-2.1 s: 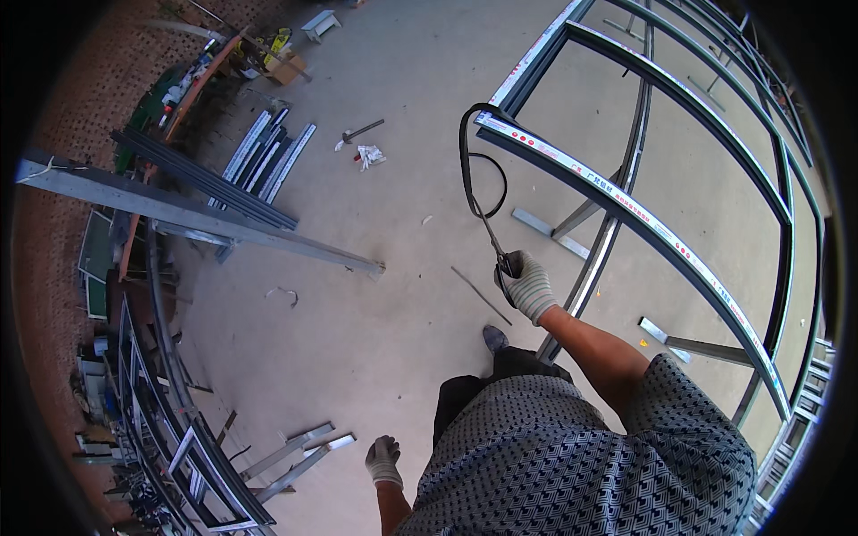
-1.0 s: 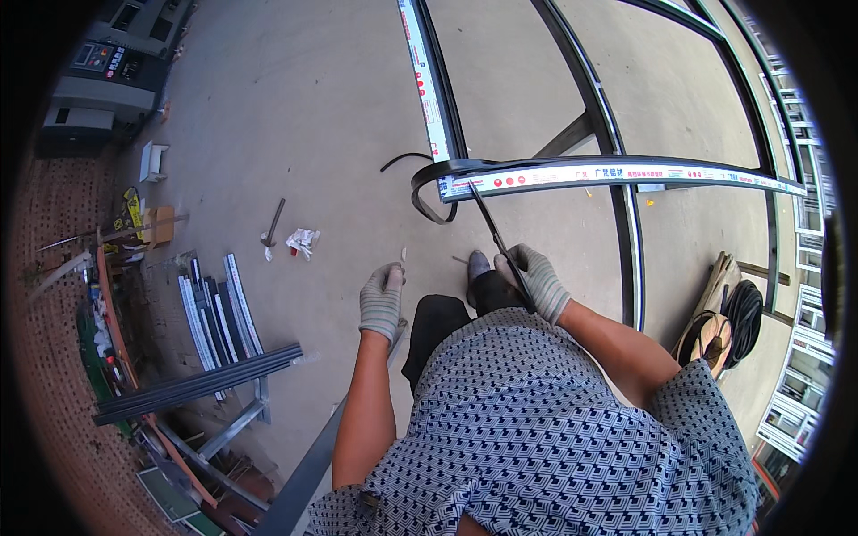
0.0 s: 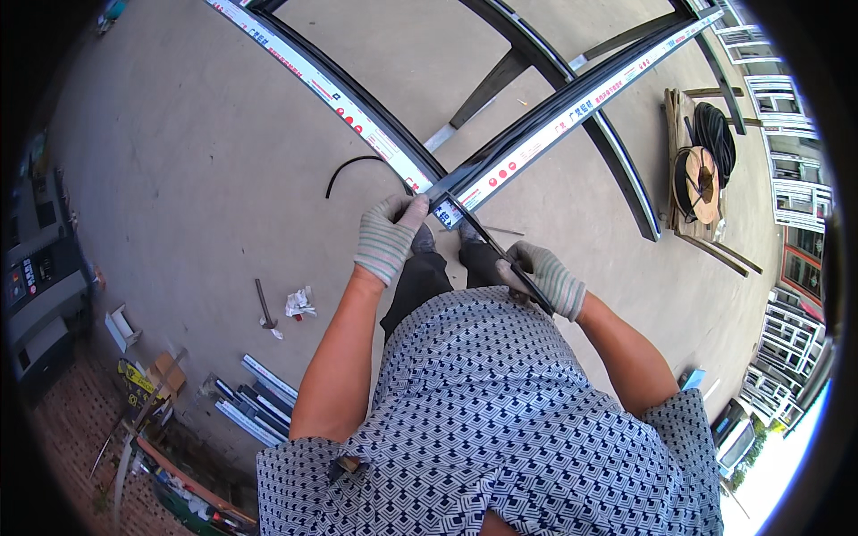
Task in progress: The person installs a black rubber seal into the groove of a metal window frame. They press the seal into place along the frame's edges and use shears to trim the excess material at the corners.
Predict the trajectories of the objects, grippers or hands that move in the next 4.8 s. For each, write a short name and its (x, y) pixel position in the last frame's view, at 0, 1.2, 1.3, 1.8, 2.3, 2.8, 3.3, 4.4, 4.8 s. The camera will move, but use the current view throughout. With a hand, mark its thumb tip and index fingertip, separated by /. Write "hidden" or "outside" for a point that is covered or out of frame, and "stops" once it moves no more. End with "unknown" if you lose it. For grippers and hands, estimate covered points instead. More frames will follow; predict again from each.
large metal shears: (499, 251) (495, 240) (494, 242) (492, 242) (489, 239) (491, 240) (486, 236) (475, 235) (512, 234)
short black rubber seal strip: (397, 176) (396, 176) (395, 176) (393, 176) (394, 174) (394, 175) (392, 173) (398, 186) (410, 205)
long black rubber seal strip: (520, 131) (522, 129) (522, 127) (522, 127) (524, 126) (524, 126) (520, 126) (520, 118) (510, 112)
left hand: (422, 199)/(424, 209) (427, 199)/(428, 213) (424, 199)/(425, 213) (425, 198)/(426, 214) (424, 197)/(425, 208) (427, 196)/(426, 209) (426, 196)/(419, 209) (430, 224)/(426, 230) (499, 260)/(493, 265)
right hand: (495, 267)/(508, 270) (493, 254)/(499, 260) (492, 255)/(498, 261) (485, 255)/(492, 259) (481, 253)/(482, 251) (483, 247)/(483, 251) (480, 247)/(490, 257) (467, 241)/(480, 244) (492, 270)/(497, 256)

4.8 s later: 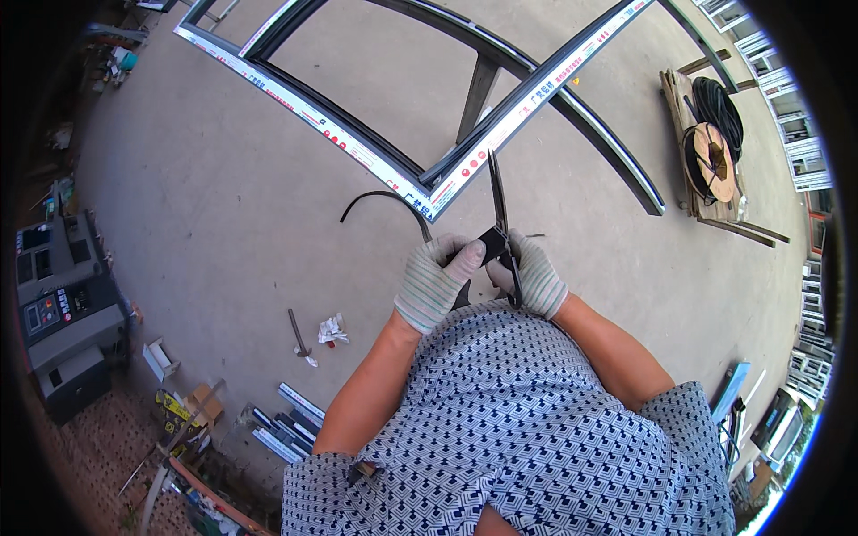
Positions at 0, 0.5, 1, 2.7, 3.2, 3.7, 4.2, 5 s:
large metal shears: (504, 228) (701, 269) (799, 304) hidden (765, 141) (751, 159) (740, 176) (685, 206)
short black rubber seal strip: (424, 225) (657, 239) (769, 292) hidden (734, 144) (717, 157) (691, 174) (688, 158)
left hand: (481, 248)/(481, 256) (746, 191)/(739, 216) (654, 222)/(652, 230) (610, 223)/(608, 234) (619, 234)/(616, 245) (621, 246)/(616, 256) (613, 256)/(610, 265) (609, 201)/(599, 209)
right hand: (487, 266)/(493, 253) (626, 278)/(625, 247) (792, 287)/(788, 285) unknown

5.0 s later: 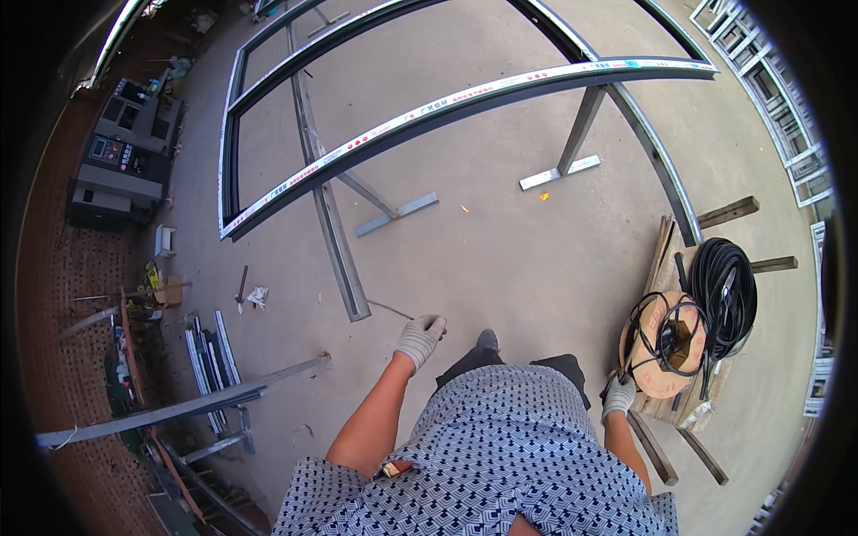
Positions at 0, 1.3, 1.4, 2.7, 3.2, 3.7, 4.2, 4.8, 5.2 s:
large metal shears: (622, 374) (282, 351) (285, 356) (231, 305) (221, 264) (229, 272) (226, 255) stops
long black rubber seal strip: (302, 170) (302, 170) (302, 170) (296, 205) (292, 210) (293, 221) (283, 225) (283, 230) (280, 235)
left hand: (442, 319)/(442, 321) (276, 346)/(297, 340) (270, 351)/(290, 346) (223, 295)/(233, 297) (220, 255)/(228, 259) (230, 260)/(239, 265) (232, 239)/(239, 246) stops
right hand: (614, 370)/(612, 377) (293, 331)/(284, 312) (284, 325)/(275, 305) (254, 223)/(254, 220) (252, 226)/(251, 226) (261, 215)/(259, 217) (250, 232)/(253, 231) (248, 238)/(253, 240) (244, 243)/(250, 246)

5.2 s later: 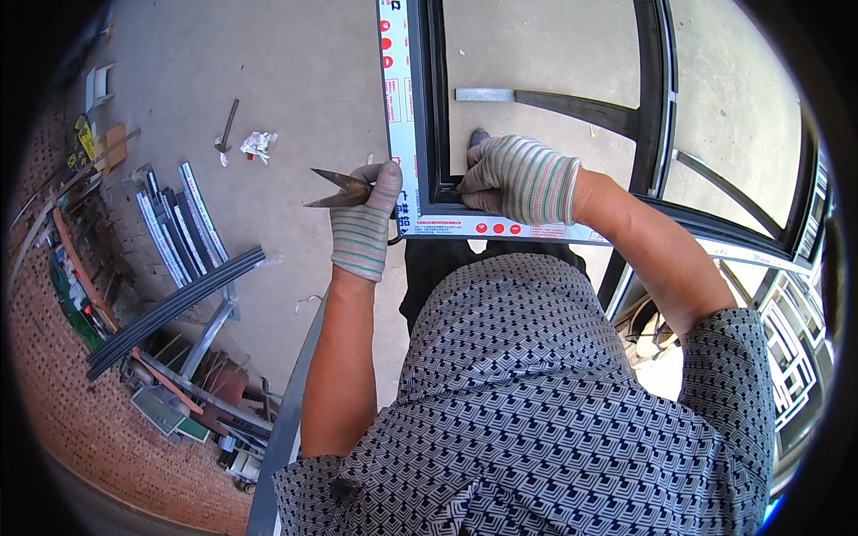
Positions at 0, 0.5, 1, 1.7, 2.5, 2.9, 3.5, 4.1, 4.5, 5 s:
long black rubber seal strip: (536, 194) (531, 197) (530, 202) (525, 203) (521, 206) (520, 209) (521, 210) stops
right hand: (470, 197)/(468, 197) (472, 199)/(475, 201) (467, 199)/(466, 202) (463, 204)/(440, 191) (455, 203)/(431, 196) (453, 204)/(433, 196) (454, 203)/(437, 196) (453, 205)/(442, 198) (463, 203)/(456, 196) (452, 203)/(451, 203)

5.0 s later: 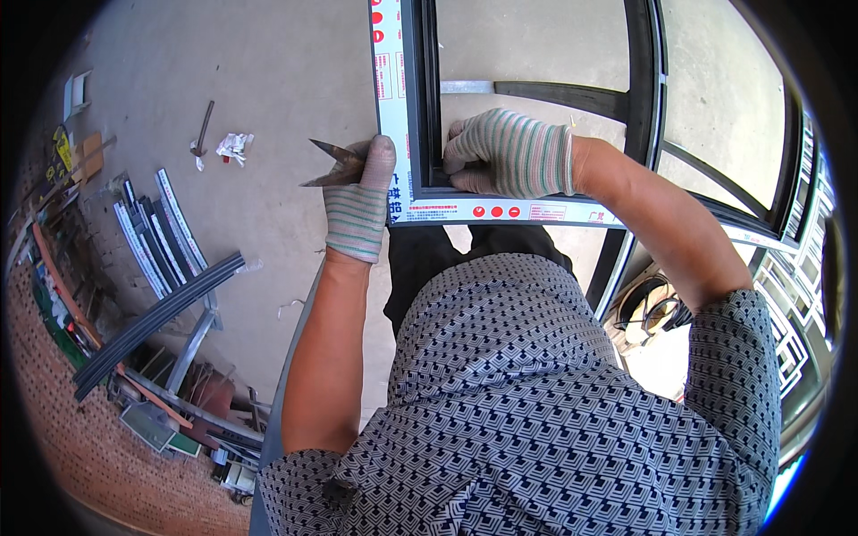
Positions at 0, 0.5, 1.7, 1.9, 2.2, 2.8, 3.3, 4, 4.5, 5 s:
large metal shears: (350, 167) (351, 165) (346, 164) (348, 164) (350, 163) (350, 166) (348, 165) (344, 168) (338, 168) (329, 170)
left hand: (386, 141)/(392, 151) (389, 135)/(390, 143) (379, 135)/(385, 143) (381, 135)/(385, 144) (382, 135)/(389, 142) (378, 138)/(385, 145) (377, 139)/(382, 146) (370, 140)/(376, 146) (363, 139)/(364, 149) (352, 139)/(355, 151)
right hand: (458, 176)/(455, 177) (451, 180)/(448, 184) (478, 183)/(458, 177) (482, 180)/(458, 172) (471, 215)/(469, 181) (480, 228)/(480, 183) (491, 225)/(492, 185) (514, 222)/(509, 185) (492, 222)/(489, 187) (515, 221)/(514, 183)

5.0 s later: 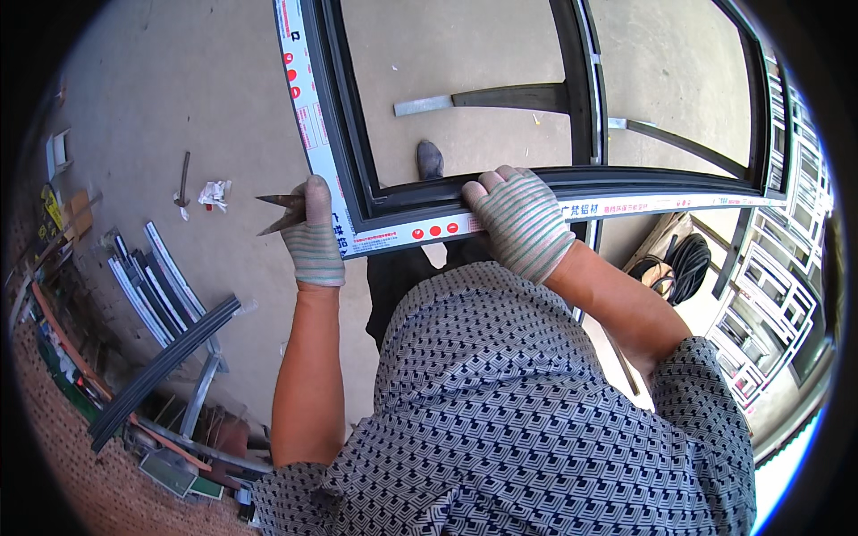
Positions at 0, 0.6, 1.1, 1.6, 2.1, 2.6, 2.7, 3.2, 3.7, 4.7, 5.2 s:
large metal shears: (302, 209) (300, 210) (295, 212) (295, 216) (276, 220) (259, 226) (257, 227) (260, 230) (268, 228) (282, 230) (315, 217)
long black rubber seal strip: (488, 186) (491, 187) (487, 186) (494, 187) (500, 190) (502, 193) (501, 194) (502, 194) (480, 199) (465, 208) (489, 206)
left hand: (317, 178)/(323, 187) (309, 179)/(314, 182) (309, 181)/(313, 179) (307, 182)/(308, 180) (282, 194)/(287, 184) (260, 207)/(271, 196) (259, 207)/(271, 196) (263, 208)/(273, 198) (270, 204)/(284, 190) (293, 200)/(305, 205) (334, 191)/(341, 195)
right hand: (481, 227)/(472, 192) (448, 224)/(448, 203) (522, 222)/(521, 186) (586, 195)/(583, 178) (566, 199)/(556, 182) (550, 193)/(542, 190) (547, 194)/(541, 193) (544, 196)/(542, 197) (503, 203)/(500, 202) (368, 224)/(375, 225) (385, 224)/(397, 219)

